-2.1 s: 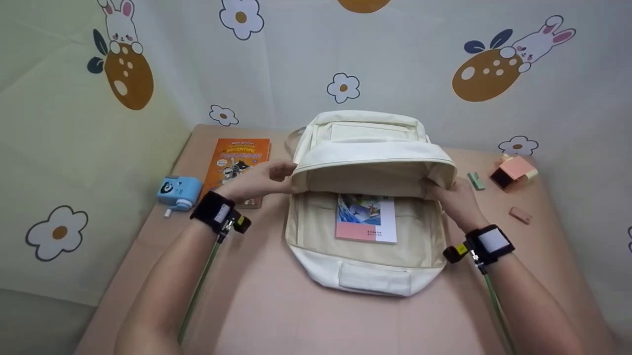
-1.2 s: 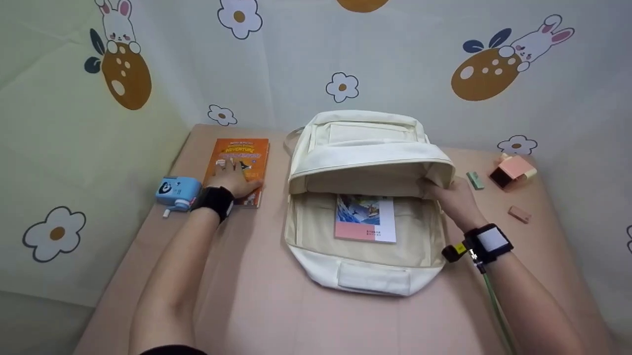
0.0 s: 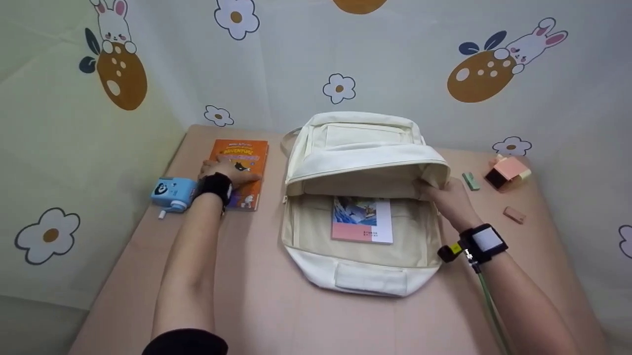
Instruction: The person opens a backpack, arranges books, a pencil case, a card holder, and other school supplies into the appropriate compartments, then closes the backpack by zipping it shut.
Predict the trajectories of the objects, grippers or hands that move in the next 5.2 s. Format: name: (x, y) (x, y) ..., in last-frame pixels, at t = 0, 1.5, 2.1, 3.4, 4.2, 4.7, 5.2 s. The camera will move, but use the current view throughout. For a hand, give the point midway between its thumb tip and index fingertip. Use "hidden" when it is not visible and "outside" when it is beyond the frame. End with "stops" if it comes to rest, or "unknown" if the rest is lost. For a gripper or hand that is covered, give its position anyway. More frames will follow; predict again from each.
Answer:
cream white backpack: (363, 203) (364, 204) (363, 204) (364, 187) stops
orange cartoon book: (235, 174) (247, 175) (243, 175) (365, 261) (354, 240) (355, 231) (354, 232)
left hand: (234, 169) (228, 173) (215, 163) (346, 231) (332, 223) (329, 221) (318, 248)

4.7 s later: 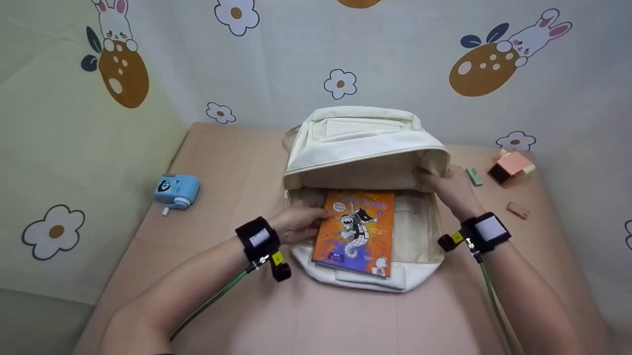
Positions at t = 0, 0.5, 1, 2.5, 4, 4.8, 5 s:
orange cartoon book: (357, 227) (355, 228) (360, 210) (360, 204) hidden hidden hidden
left hand: (330, 216) (319, 243) (325, 222) (288, 178) (302, 206) (305, 225) (303, 229)
right hand: (414, 172) (414, 172) (413, 170) (412, 173) (426, 213) (423, 234) (421, 236)

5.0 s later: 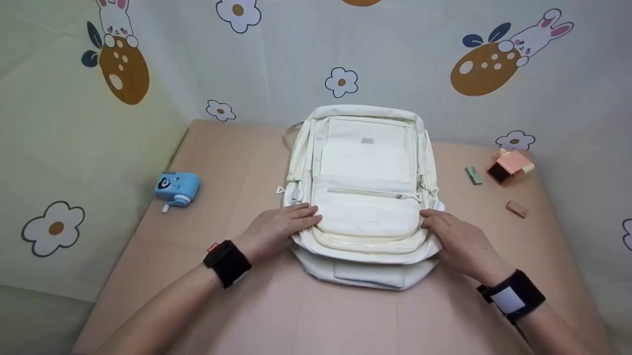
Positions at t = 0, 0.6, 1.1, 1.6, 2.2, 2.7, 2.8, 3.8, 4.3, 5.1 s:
left hand: (305, 227) (307, 240) (310, 242) (304, 222) (280, 192) (283, 191) (283, 191) (277, 198) (274, 214) (274, 223)
right hand: (422, 234) (421, 243) (413, 247) (408, 248) (362, 220) (312, 198) (308, 197) unknown

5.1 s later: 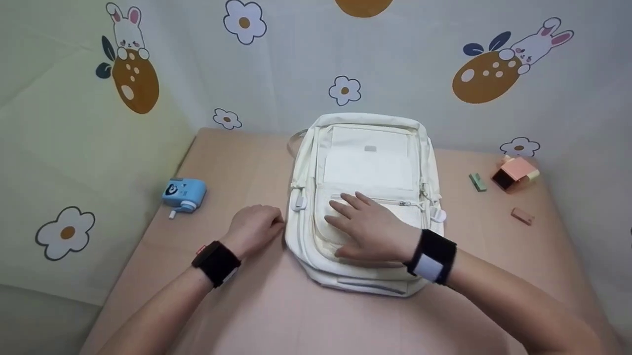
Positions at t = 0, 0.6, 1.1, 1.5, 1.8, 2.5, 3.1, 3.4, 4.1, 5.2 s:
left hand: (279, 229) (278, 229) (277, 239) (283, 253) (285, 253) (285, 254) (286, 259) (300, 269) (312, 273) (316, 273)
right hand: (325, 238) (333, 256) (336, 250) (336, 249) (340, 256) (373, 267) (374, 251) (373, 250) (377, 258) (409, 253)

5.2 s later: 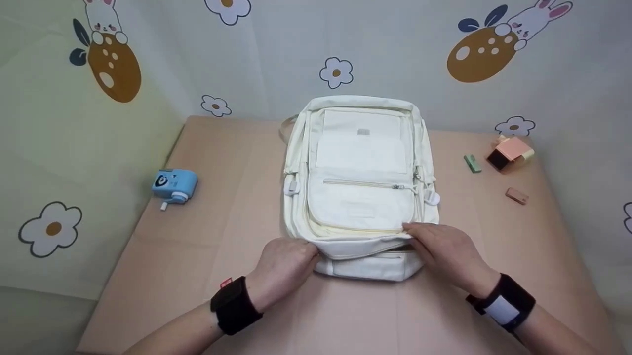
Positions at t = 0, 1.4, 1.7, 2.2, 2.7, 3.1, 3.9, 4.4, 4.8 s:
left hand: (310, 260) (312, 233) (314, 227) (314, 227) (313, 228) (313, 228) (315, 231) (339, 242) (338, 240)
right hand: (403, 237) (401, 239) (373, 245) (323, 256) (324, 261) (336, 263) (376, 257) (376, 254) (379, 259)

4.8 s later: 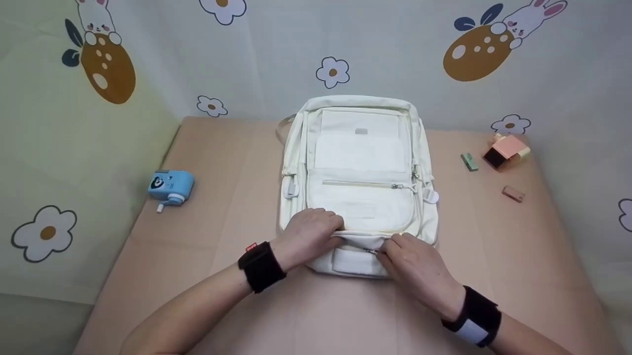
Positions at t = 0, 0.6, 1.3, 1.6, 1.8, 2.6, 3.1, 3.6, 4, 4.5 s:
left hand: (337, 240) (338, 241) (349, 246) (367, 251) (365, 247) (362, 242) (369, 246) (397, 254) (394, 251) (391, 250)
right hand: (378, 258) (404, 260) (414, 261) (406, 262) (404, 263) (430, 259) (431, 256) (427, 256) (432, 255) (443, 241)

